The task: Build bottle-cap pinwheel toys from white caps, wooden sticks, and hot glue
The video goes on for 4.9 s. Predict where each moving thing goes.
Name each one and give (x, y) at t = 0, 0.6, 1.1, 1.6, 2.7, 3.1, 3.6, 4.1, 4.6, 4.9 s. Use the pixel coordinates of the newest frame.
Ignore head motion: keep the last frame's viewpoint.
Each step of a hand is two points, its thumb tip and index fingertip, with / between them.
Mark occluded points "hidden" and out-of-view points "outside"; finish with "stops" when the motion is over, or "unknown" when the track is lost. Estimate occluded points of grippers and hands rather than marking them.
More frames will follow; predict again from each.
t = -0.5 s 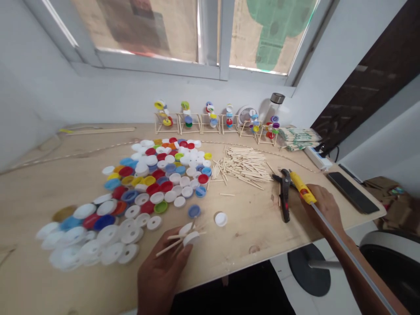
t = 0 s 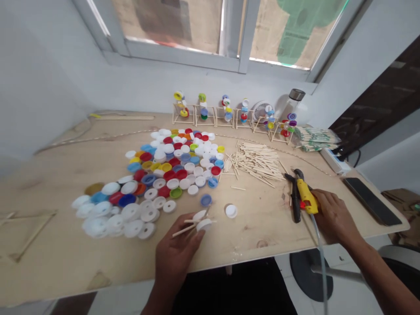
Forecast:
white cap pinwheel hub with wooden spokes: (201, 221) (200, 221) (200, 222) (202, 221) (205, 223) (196, 223) (181, 225) (188, 227) (204, 229) (206, 229)
white bottle cap: (231, 211) (231, 211) (230, 209) (227, 208) (223, 215) (219, 215) (203, 215) (211, 219) (225, 225) (227, 229)
translucent blue bottle cap: (206, 201) (206, 201) (206, 201) (206, 201) (206, 201) (206, 201) (206, 201) (215, 201) (236, 209) (230, 218)
left hand: (204, 228)/(199, 218) (201, 228)/(198, 219) (201, 228)/(198, 218) (202, 229)/(198, 217) (204, 233)/(200, 219) (194, 230)/(191, 218) (177, 232)/(179, 223) (184, 234)/(184, 220) (201, 237)/(199, 222) (206, 239)/(202, 223)
right hand: (315, 206)/(310, 194) (286, 212)/(280, 198) (231, 215)/(228, 208) (228, 216)/(221, 204) (223, 223)/(214, 209) (232, 214)/(225, 201) (217, 209)/(212, 199) (215, 208)/(212, 200) (238, 218)/(229, 207) (232, 227)/(222, 213)

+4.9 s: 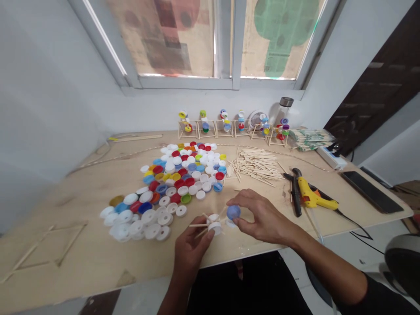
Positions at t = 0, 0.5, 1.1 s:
right hand: (236, 218)/(226, 208) (241, 215)/(233, 207) (240, 211)/(237, 200)

